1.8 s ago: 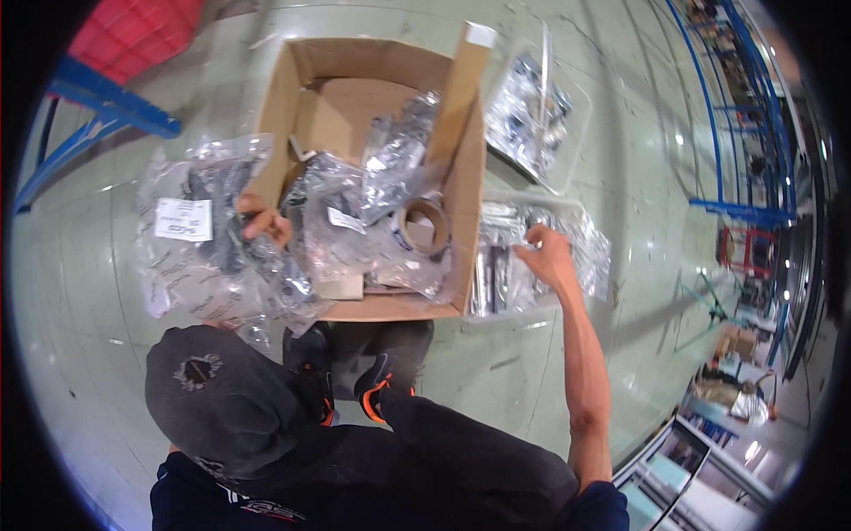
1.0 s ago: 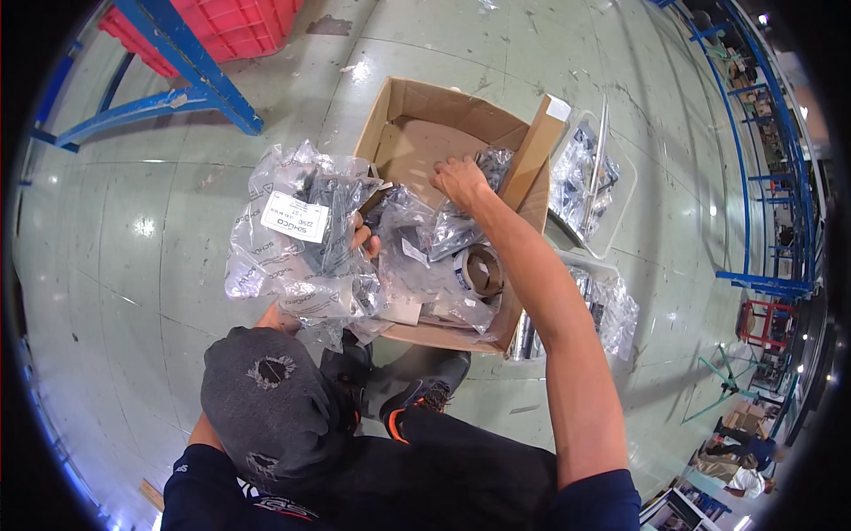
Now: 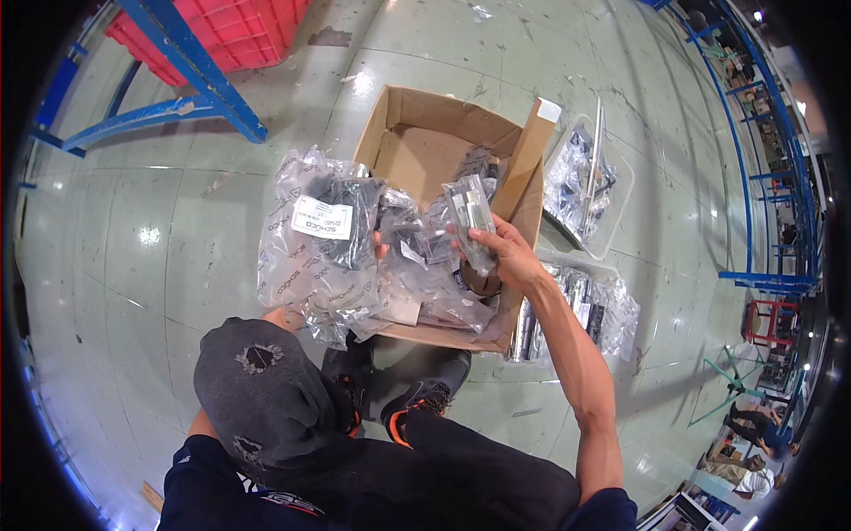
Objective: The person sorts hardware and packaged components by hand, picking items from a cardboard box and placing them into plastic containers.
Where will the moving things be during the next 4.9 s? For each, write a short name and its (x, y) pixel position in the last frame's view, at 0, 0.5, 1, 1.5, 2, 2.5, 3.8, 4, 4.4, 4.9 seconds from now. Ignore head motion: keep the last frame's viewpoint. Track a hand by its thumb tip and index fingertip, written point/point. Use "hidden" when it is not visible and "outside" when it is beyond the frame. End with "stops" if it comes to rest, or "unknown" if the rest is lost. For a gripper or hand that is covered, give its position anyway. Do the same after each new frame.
bunch of large clear bags of dark hardware: (322, 242) (317, 237) (313, 240) (350, 254) (366, 252) (370, 244) (439, 153) (445, 157) (437, 154) (457, 156)
small bagged silver hinge: (471, 223) (480, 223) (472, 227) (488, 237) (478, 237) hidden (482, 213) stops
clear bag with dark hardware: (419, 252) (419, 252) (419, 252) (419, 252) (419, 252) (460, 223) (466, 262) stops
left hand: (298, 316)/(305, 308) (299, 295)/(308, 281) (294, 244)/(325, 238) (348, 239)/(372, 226) (403, 258)/(393, 228) (393, 241)/(392, 241) (428, 160)/(431, 147) (419, 152)/(419, 141) (414, 140)/(419, 135) (435, 166)/(435, 153)
right hand: (473, 228)/(463, 214) (475, 231)/(471, 215) (472, 229)/(468, 217) (488, 212)/(479, 226) (472, 241)/(492, 214) (469, 228)/(468, 219) (464, 289)/(459, 277) stops

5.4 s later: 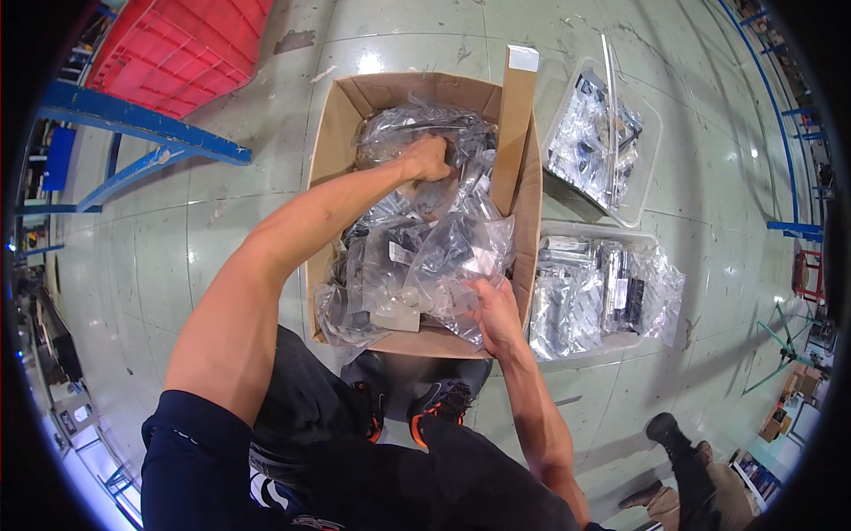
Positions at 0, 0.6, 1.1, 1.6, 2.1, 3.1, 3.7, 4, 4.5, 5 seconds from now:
bunch of large clear bags of dark hardware: (419, 133) (435, 142) (420, 135) (411, 141) stops
small bagged silver hinge: (476, 192) (476, 192) (476, 192) (476, 192) (476, 192) (476, 192) (476, 192) (476, 192) (478, 187) (584, 244)
clear bag with dark hardware: (460, 259) (470, 259) (473, 260) (468, 258) (466, 258) (546, 230) (569, 317) (575, 323) stops
bagged silver hinge with white label: (477, 168) (477, 168) (477, 168) (480, 156) (457, 139) (553, 245) (560, 318) stops
small bagged silver hinge: hidden hidden hidden hidden hidden hidden (465, 176) (467, 174) (442, 166) (604, 229)
left hand: (455, 162)/(441, 155) (434, 117)/(449, 125) (420, 170)/(428, 155) (468, 155)/(454, 145) (451, 120)/(452, 119) (517, 197)/(524, 182) (464, 185)/(448, 175) (481, 184)/(451, 171) (458, 146)/(448, 140) (511, 99)/(501, 103)
right hand: (475, 281)/(472, 266) (473, 279)/(468, 263) (481, 281)/(474, 265) (472, 280)/(463, 265) (477, 278)/(470, 264) (543, 241)/(535, 207) (576, 339)/(585, 332) (516, 253)/(530, 231) (473, 207)/(492, 200) (582, 234)/(581, 211)

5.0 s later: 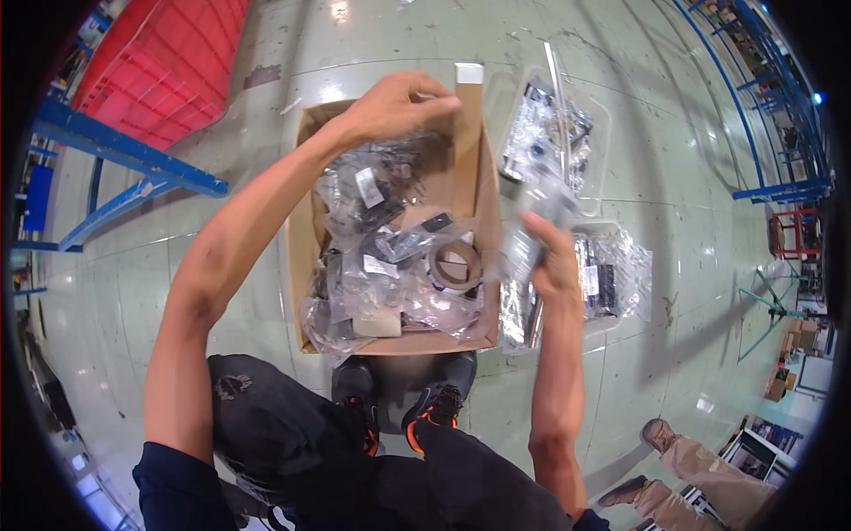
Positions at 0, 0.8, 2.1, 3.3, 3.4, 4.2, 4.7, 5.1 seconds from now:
small bagged silver hinge: (535, 226) (517, 402) stops
small bagged silver hinge: (548, 206) (530, 383) stops
clear bag with black perforated plate: (419, 232) (419, 232) (588, 256) (591, 295) stops
clear bag of small black parts: (368, 190) (368, 194) (422, 173) (318, 160) (319, 141) (392, 126) (376, 145) (417, 150)
left hand: (455, 110)/(447, 116) (381, 157)/(371, 152) (389, 127)/(402, 140) (298, 102)/(322, 111) (284, 85)/(309, 93) (418, 102)/(409, 89) (373, 128)/(400, 111) (411, 127)/(428, 118)
right hand: (535, 222)/(533, 203) (564, 393)/(580, 395) (642, 248)/(623, 237) (410, 209)/(394, 187) (416, 207)/(399, 186) (471, 80)/(429, 90) (431, 163)/(420, 166) (392, 237)/(355, 211)

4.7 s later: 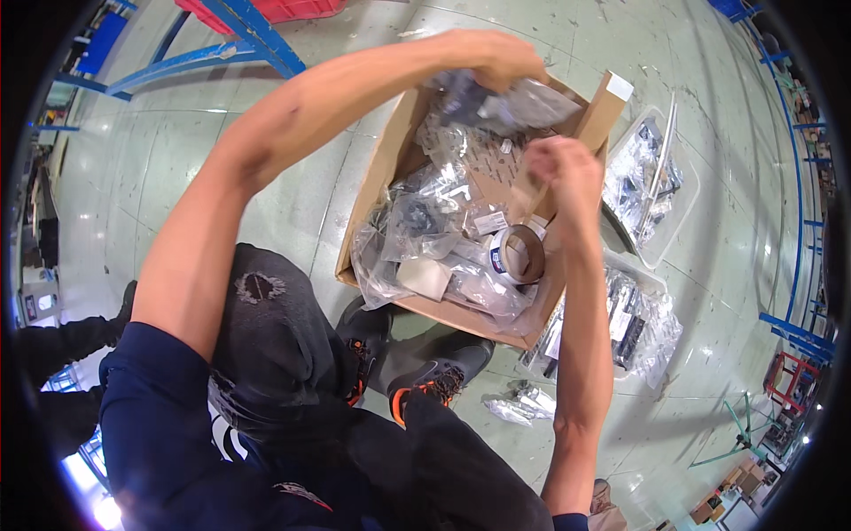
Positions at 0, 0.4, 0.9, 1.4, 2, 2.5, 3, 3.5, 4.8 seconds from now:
clear bag of small black parts: (499, 104) (529, 127) (529, 131) (529, 131) (529, 131) (529, 131) (532, 134) (529, 124) (512, 136)
clear bag with long black strip: (445, 189) (445, 189) (452, 181) (457, 184) (693, 237) (646, 323) (633, 322) (623, 311) (628, 321)
crumpled clear bag of dark fittings: (419, 223) (419, 223) (419, 223) (419, 223) (420, 229) (423, 203) (445, 199) (445, 199) (429, 204)
left hand: (497, 87)/(528, 83) (526, 103)/(546, 102) (485, 145)/(508, 143) (448, 155)/(449, 155) (457, 217)/(464, 201) (457, 178)/(458, 156) (534, 159)/(533, 152) (506, 136)/(516, 129) (427, 192)/(470, 192)
right hand: (545, 146)/(530, 143) (461, 198)/(437, 158) (466, 198)/(474, 184) (473, 150)/(461, 152) (791, 290)/(784, 245) (707, 354)/(709, 330) (689, 353)/(690, 331) (677, 362)/(677, 334) (685, 365)/(682, 350)

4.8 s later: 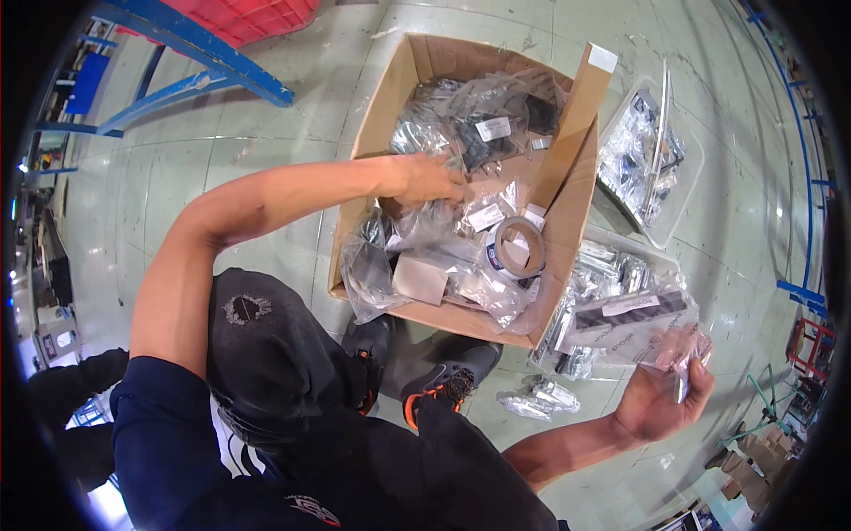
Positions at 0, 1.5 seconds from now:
clear bag with long black strip: (636, 321) (579, 346)
crumpled clear bag of dark fittings: (425, 206) (435, 107)
left hand: (422, 194)/(467, 190) (486, 232)/(511, 224)
right hand: (699, 365)/(696, 349) (634, 361)/(637, 364)

